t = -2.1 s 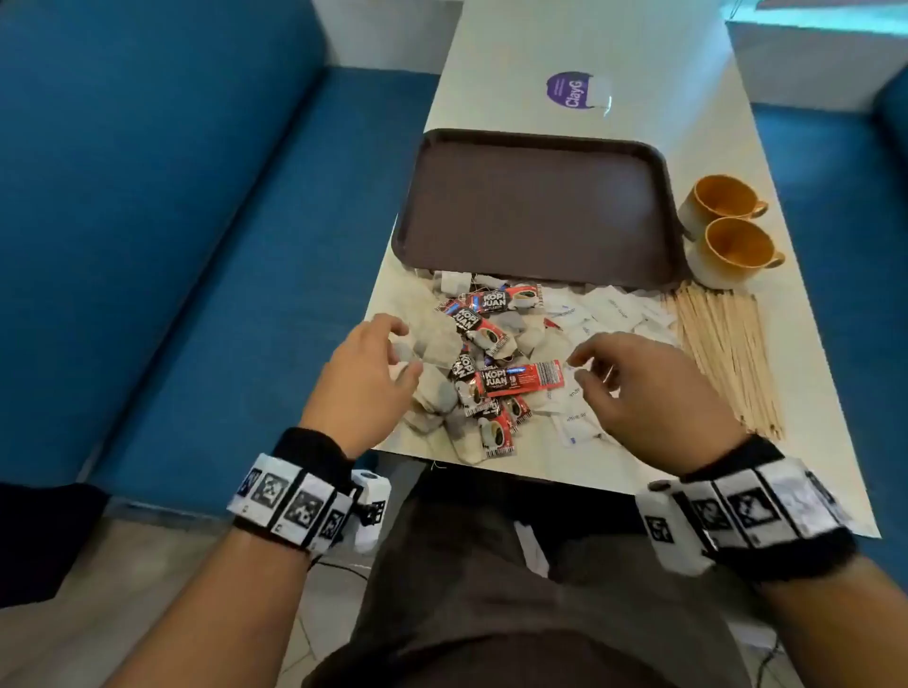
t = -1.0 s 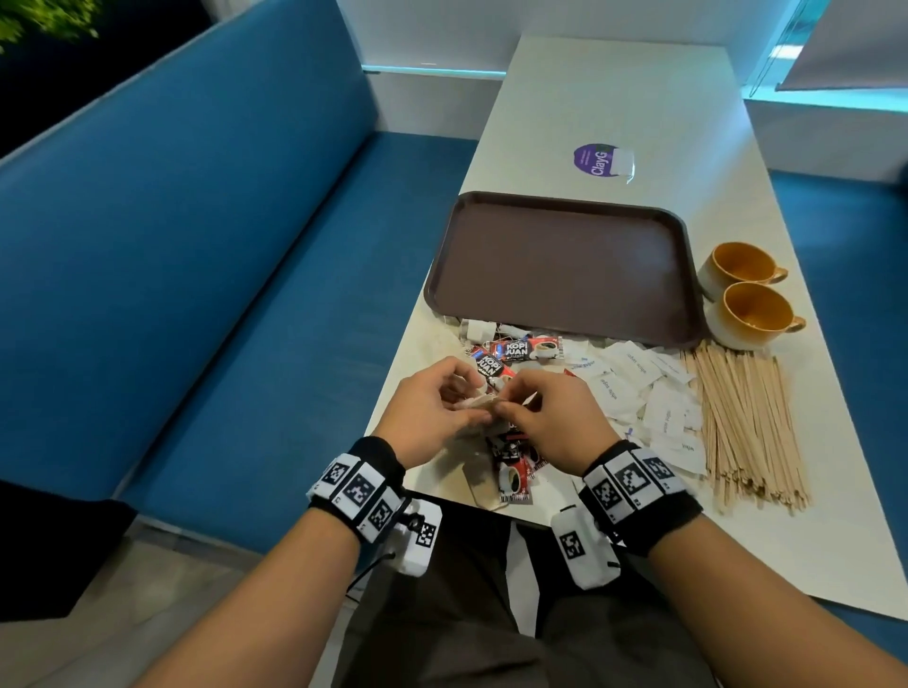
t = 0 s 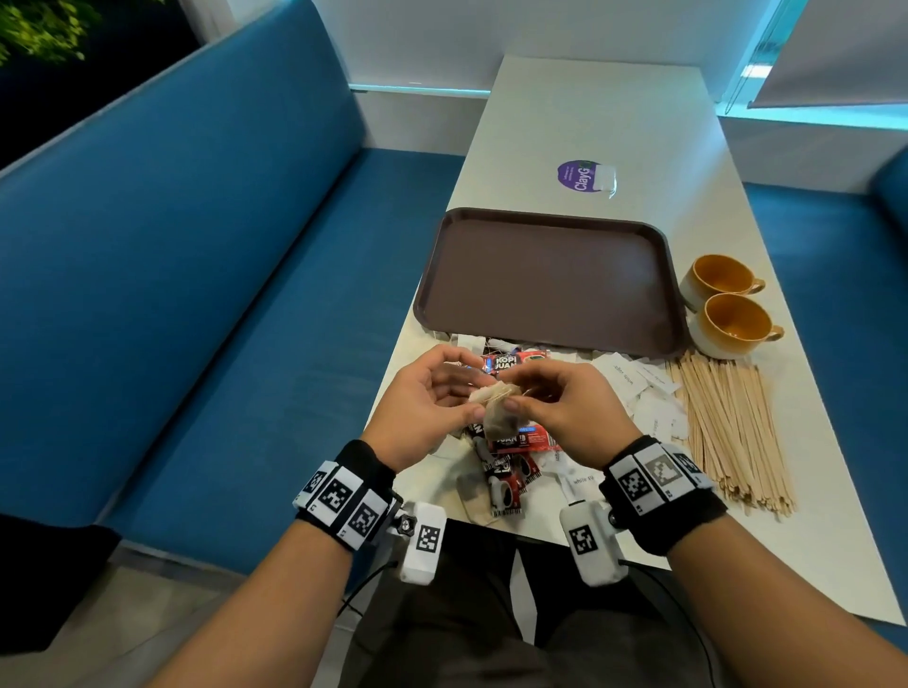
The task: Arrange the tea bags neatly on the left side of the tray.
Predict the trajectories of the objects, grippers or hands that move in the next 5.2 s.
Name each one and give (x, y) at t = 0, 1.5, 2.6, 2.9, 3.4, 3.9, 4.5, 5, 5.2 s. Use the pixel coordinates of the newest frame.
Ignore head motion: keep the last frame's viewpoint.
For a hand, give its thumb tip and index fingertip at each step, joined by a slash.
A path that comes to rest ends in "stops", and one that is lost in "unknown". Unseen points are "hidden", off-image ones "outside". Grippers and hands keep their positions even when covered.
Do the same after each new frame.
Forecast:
bunch of tea bags: (495, 407) (519, 399) (506, 393) (504, 378) (474, 351) (449, 340) (435, 374) (468, 402) (442, 396)
beige tea bag: hidden hidden hidden hidden hidden (497, 395) (562, 345) (473, 398) hidden
left hand: (482, 418)/(476, 372) (491, 386)/(509, 377) (488, 367)/(493, 362) (495, 362)/(486, 333) (484, 364)/(492, 361) (458, 349)/(465, 338) (446, 370)/(457, 371) (481, 368)/(505, 388) (463, 413)/(476, 393)
right hand: (507, 403)/(500, 377) (538, 376)/(533, 369) (520, 377)/(509, 366) (510, 370)/(512, 338) (516, 396)/(513, 350) (501, 405)/(509, 401) (572, 346)/(575, 350) (481, 395)/(486, 393) (464, 382)/(474, 369)

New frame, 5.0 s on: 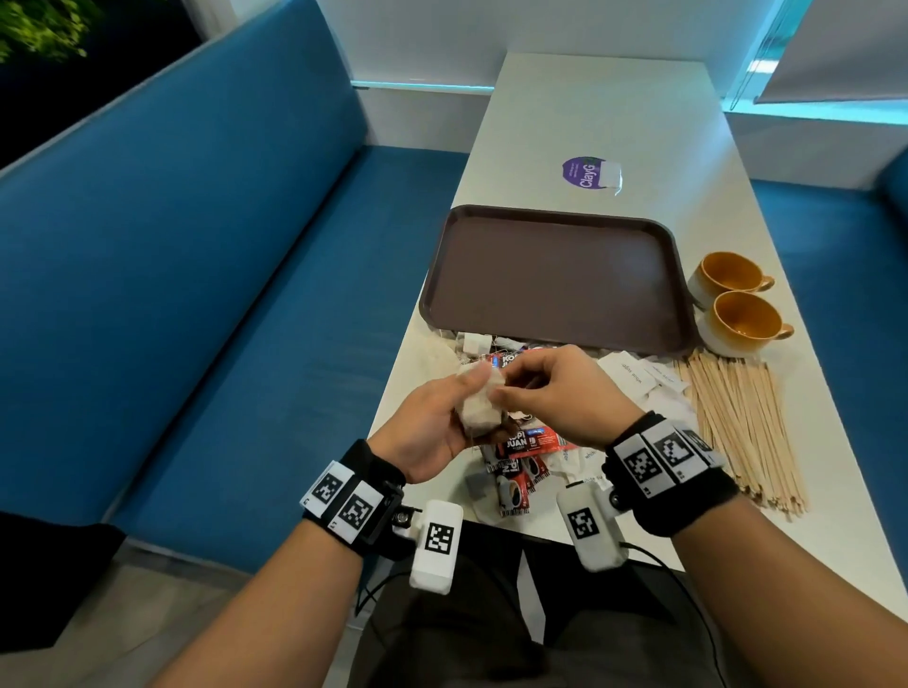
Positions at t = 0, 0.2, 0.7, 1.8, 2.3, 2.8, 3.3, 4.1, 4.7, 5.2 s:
bunch of tea bags: (478, 401) (452, 395) (391, 433) (362, 422) (373, 420) (384, 415) (392, 415) (421, 413) (412, 422) (414, 418)
beige tea bag: hidden hidden hidden hidden (439, 430) (451, 416) (458, 381) (418, 402) hidden hidden
beige tea bag: hidden hidden hidden hidden hidden hidden hidden hidden (472, 486) (489, 388)
left hand: (490, 367)/(514, 387) (472, 412)/(485, 392) (409, 430)/(411, 428) (387, 420)/(386, 405) (398, 418)/(397, 404) (411, 415)/(410, 402) (400, 390)/(409, 395) (445, 405)/(450, 396) (423, 401)/(434, 398) (446, 410)/(438, 401)
right hand: (491, 394)/(495, 392) (473, 381)/(483, 368) (460, 406)/(484, 390) (428, 436)/(411, 392) (441, 428)/(440, 411) (443, 406)/(454, 399) (460, 384)/(453, 355) (449, 389)/(459, 374) (487, 529)/(472, 508) (500, 378)/(504, 376)

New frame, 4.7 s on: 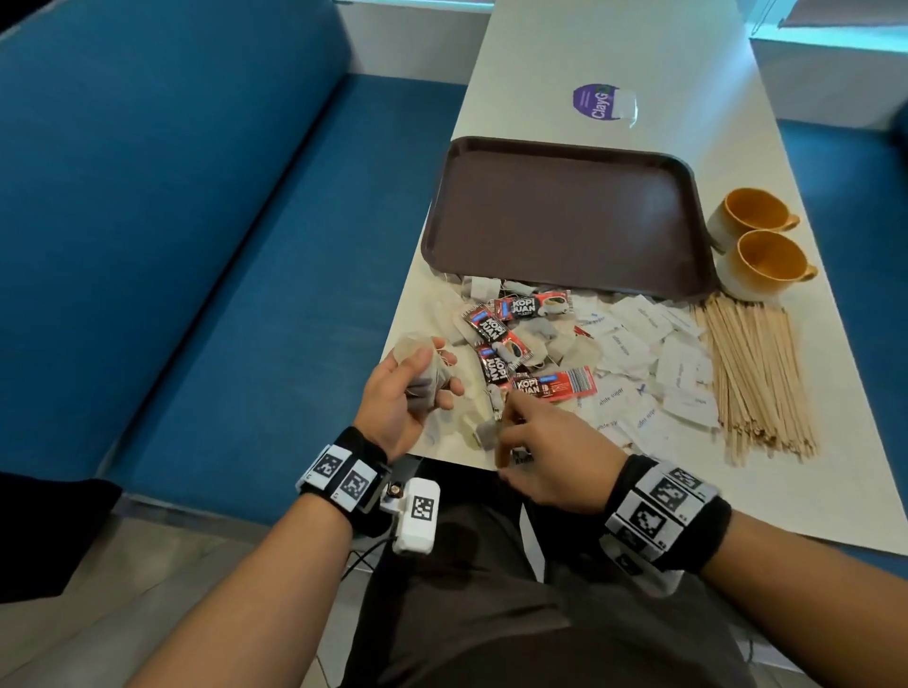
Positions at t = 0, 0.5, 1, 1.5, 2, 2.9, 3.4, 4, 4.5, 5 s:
beige tea bag: (485, 434) (505, 333) (423, 356) hidden hidden hidden hidden hidden hidden hidden
beige tea bag: hidden hidden hidden hidden (458, 314) (438, 369) (450, 364) (448, 373) (449, 341) hidden
left hand: (433, 347)/(443, 345) (459, 356)/(448, 348) (433, 335)/(459, 327) (431, 353)/(426, 340) (437, 353)/(431, 336) (425, 347)/(438, 344) (431, 344)/(442, 340) (438, 347)/(443, 348) (404, 327)/(444, 334) (450, 363)/(445, 342)
right hand: (501, 476)/(486, 456) (518, 321)/(521, 319) (434, 348)/(436, 349) (444, 316)/(457, 292) (452, 311)/(471, 307) (446, 355)/(444, 356) (455, 340)/(448, 338) (436, 359)/(450, 360) (462, 328)/(460, 315) (458, 307)/(467, 314)

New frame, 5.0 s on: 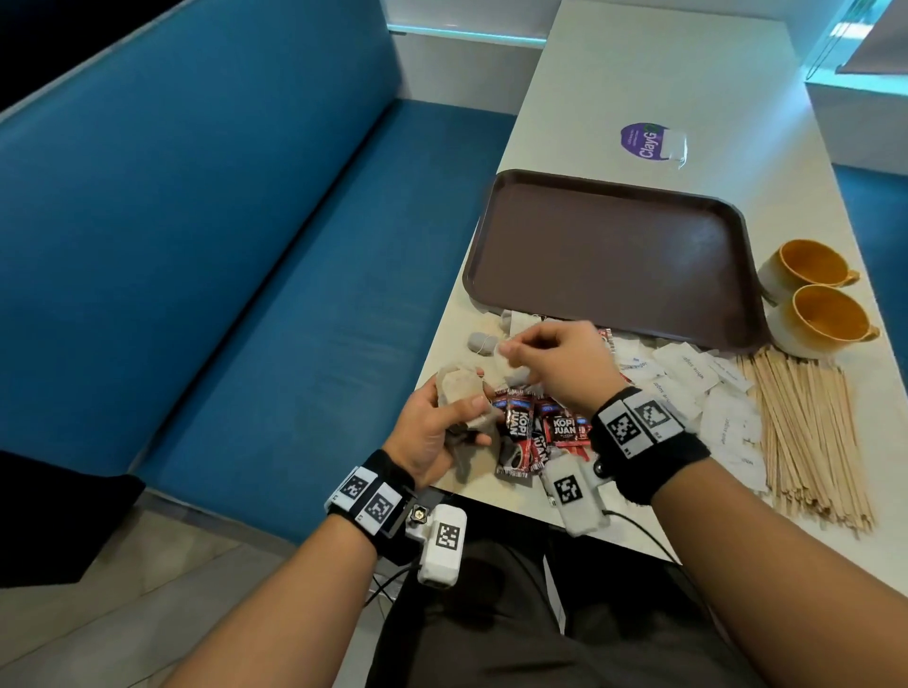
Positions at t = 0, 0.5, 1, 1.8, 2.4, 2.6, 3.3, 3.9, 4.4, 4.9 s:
beige tea bag: (512, 370) (507, 371) (488, 382) hidden hidden hidden hidden hidden hidden hidden
beige tea bag: hidden hidden hidden (568, 384) (570, 377) (574, 373) (488, 400) (489, 397) hidden hidden
red Kopi Juan coffee sachet: hidden hidden hidden (600, 420) (582, 418) stops
left hand: (488, 400)/(483, 377) (494, 404)/(477, 372) (431, 354)/(482, 366) (490, 402)/(480, 376) (499, 402)/(485, 381) (499, 402)/(486, 380) (456, 372)/(487, 373) (488, 386)/(482, 370) (496, 403)/(485, 372) (487, 404)/(478, 369)
right hand: (500, 344)/(508, 352) (512, 367)/(516, 355) (492, 375)/(508, 365) (518, 475)/(505, 438) (560, 397)/(562, 379) (583, 364)/(585, 365) (494, 388)/(490, 390) (486, 393)/(489, 371) (487, 346)/(501, 347) (479, 347)/(475, 350)

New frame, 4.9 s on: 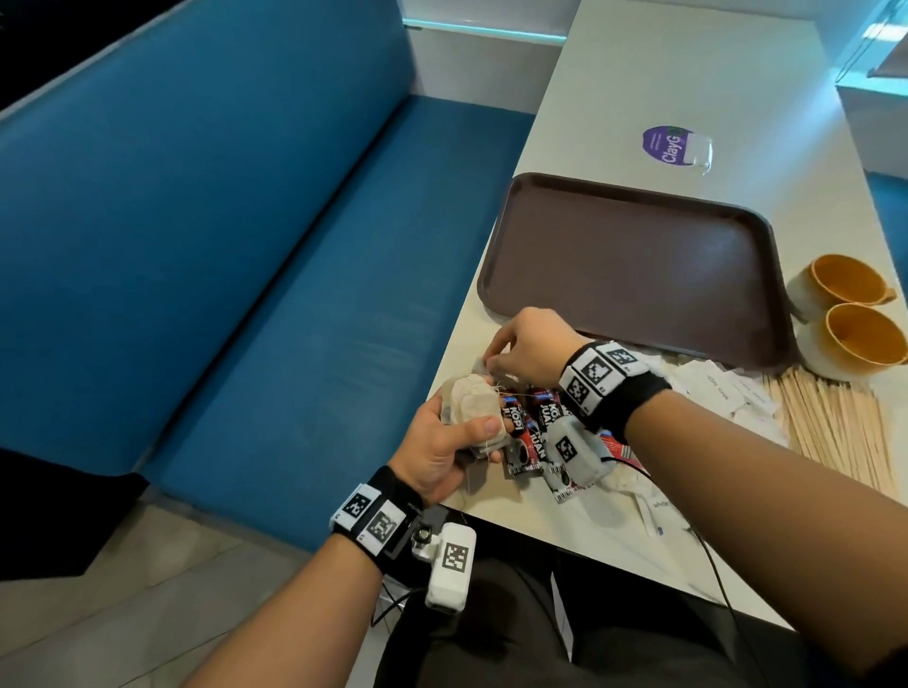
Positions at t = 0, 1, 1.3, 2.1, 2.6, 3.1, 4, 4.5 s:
bunch of tea bags: (475, 410) (471, 402) (470, 406) (471, 386) hidden hidden (474, 392) (476, 394)
small folded tea bag: (482, 367) (489, 366) (490, 366) (570, 215) hidden hidden (532, 170) (532, 170)
left hand: (501, 423)/(491, 384) (504, 413)/(491, 381) (504, 413)/(490, 382) (504, 399)/(481, 371) unknown
right hand: (492, 360)/(488, 363) (488, 356)/(504, 343) (487, 362)/(495, 355) (577, 195)/(574, 196) unknown

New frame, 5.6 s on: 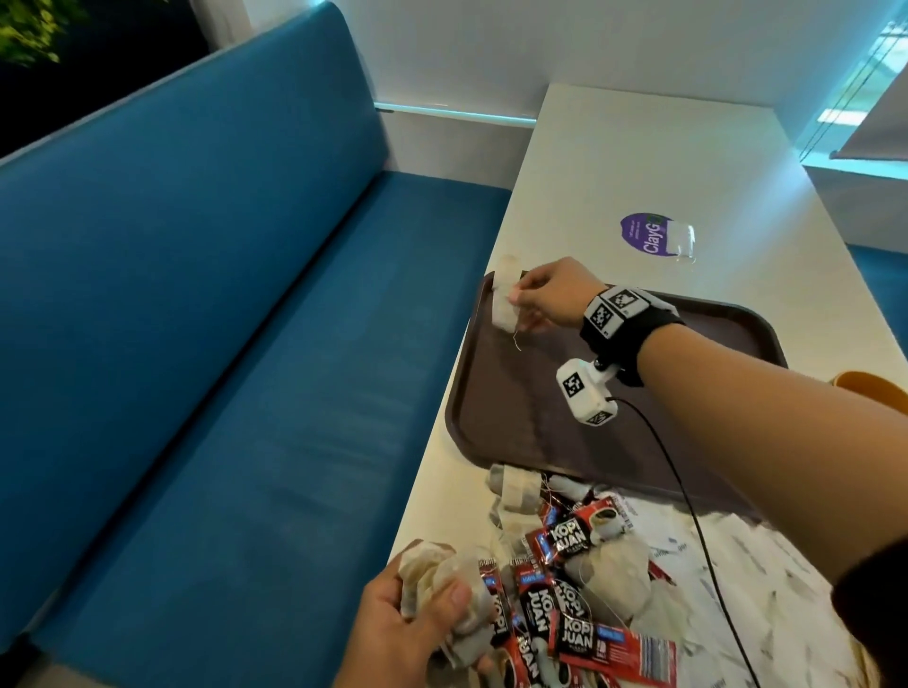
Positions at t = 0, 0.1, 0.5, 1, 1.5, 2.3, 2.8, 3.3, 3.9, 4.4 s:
bunch of tea bags: (444, 593) (444, 587) (443, 587) (444, 592) (450, 605) (425, 594) (418, 544) stops
white tea bag with string: (505, 309) (498, 317) (504, 287) stops
white tea bag with string: hidden hidden hidden hidden hidden (504, 578) (548, 348) (499, 314) (500, 297) (501, 299)
left hand: (483, 618)/(469, 586) (481, 617)/(470, 590) (488, 612)/(474, 586) (485, 632)/(474, 570) (482, 629)/(472, 575) (450, 595)/(453, 555) (461, 553)/(433, 521) (447, 566)/(420, 512) (460, 579)/(421, 513) (459, 573)/(434, 521)
right hand: (512, 295)/(515, 300) (506, 304)/(510, 307) (507, 269)/(513, 273) (522, 282)/(520, 280) (492, 562)/(488, 534) (527, 554)/(514, 562) (563, 339)/(562, 335) (507, 296)/(507, 302) (499, 308)/(502, 291) (513, 315)/(514, 302)

